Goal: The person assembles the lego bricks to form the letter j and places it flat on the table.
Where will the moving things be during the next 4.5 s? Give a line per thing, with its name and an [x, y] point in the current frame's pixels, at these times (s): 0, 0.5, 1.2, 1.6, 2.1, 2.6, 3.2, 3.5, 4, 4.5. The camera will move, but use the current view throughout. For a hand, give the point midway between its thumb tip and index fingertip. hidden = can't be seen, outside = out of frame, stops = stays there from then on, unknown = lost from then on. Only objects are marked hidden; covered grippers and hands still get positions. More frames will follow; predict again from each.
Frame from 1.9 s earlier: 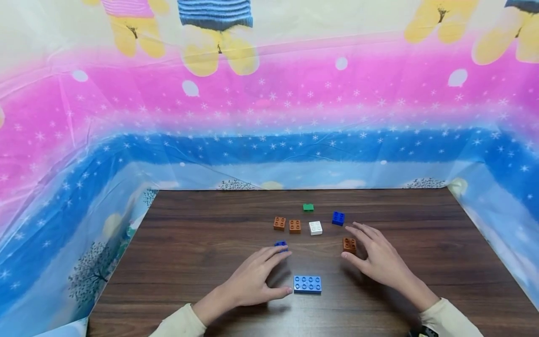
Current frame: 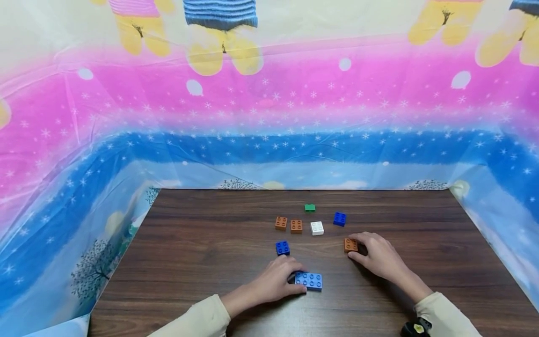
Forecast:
long light blue lego brick: [308, 281] [308, 271] [309, 266] stops
orange square lego brick: [351, 244] [351, 245] [346, 242] [339, 243] [329, 252] [324, 260] stops
left hand: [302, 275] [300, 266] [300, 260] stops
right hand: [339, 241] [340, 241] [336, 237] [329, 241] [320, 248] [314, 255] stops

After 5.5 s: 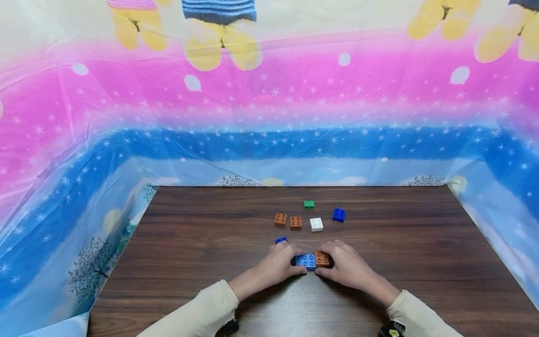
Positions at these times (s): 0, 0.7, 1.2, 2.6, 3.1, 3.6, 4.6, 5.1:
dark blue square lego brick: [281, 242] [281, 242] [281, 242] [282, 241] [286, 244] [291, 252] [294, 257] [295, 257]
left hand: [300, 258] [297, 249] [286, 241] [279, 237] [284, 240] [289, 248] [293, 253] [294, 254]

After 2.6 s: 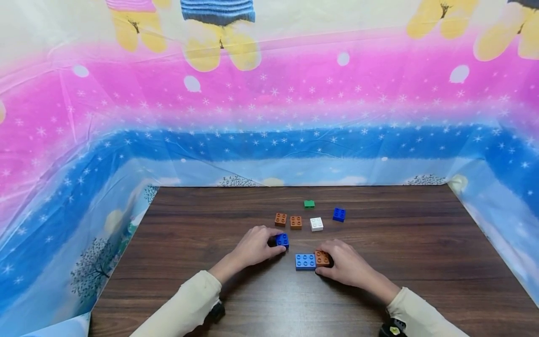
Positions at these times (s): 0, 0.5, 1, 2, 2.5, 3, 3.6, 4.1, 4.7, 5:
dark blue square lego brick: [282, 241] [286, 244] [291, 252] [294, 257] stops
left hand: [280, 237] [284, 240] [289, 248] [293, 253] stops

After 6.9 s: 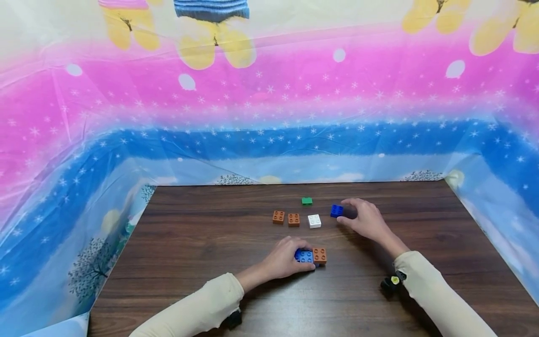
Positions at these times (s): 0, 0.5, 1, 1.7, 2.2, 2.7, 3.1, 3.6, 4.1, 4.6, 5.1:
dark blue square lego brick: [337, 212] [337, 211] [337, 211] [338, 210] [334, 211] [327, 221] [324, 231] [321, 242] [321, 249] stops
right hand: [331, 208] [329, 208] [330, 209] [330, 208] [326, 209] [320, 219] [316, 228] [313, 240] [313, 245] stops

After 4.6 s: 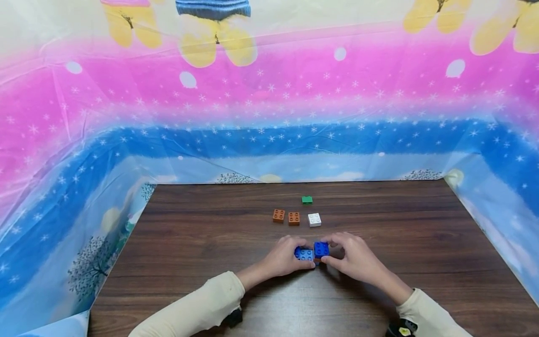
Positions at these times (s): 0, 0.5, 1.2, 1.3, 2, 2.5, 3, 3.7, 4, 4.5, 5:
right hand: [313, 246] [312, 246] [312, 246] [312, 247] [313, 247] [312, 247] [312, 247] [311, 248] [313, 240] [317, 216] [311, 213]

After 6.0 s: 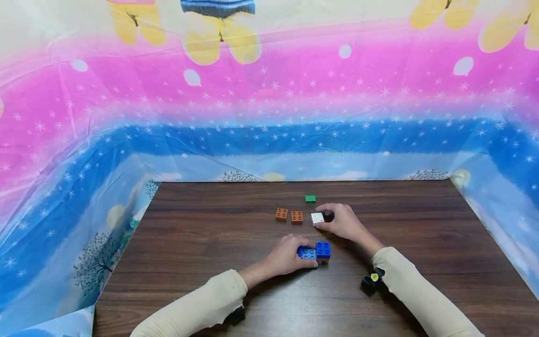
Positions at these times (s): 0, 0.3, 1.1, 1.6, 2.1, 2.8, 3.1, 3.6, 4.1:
white square lego brick: [318, 219] [317, 219] [319, 216] [321, 215] [322, 220] [325, 233] [326, 238] [325, 243] [324, 245]
right hand: [308, 215] [308, 215] [310, 215] [311, 213] [312, 218] [314, 231] [314, 235] [314, 240] [313, 241]

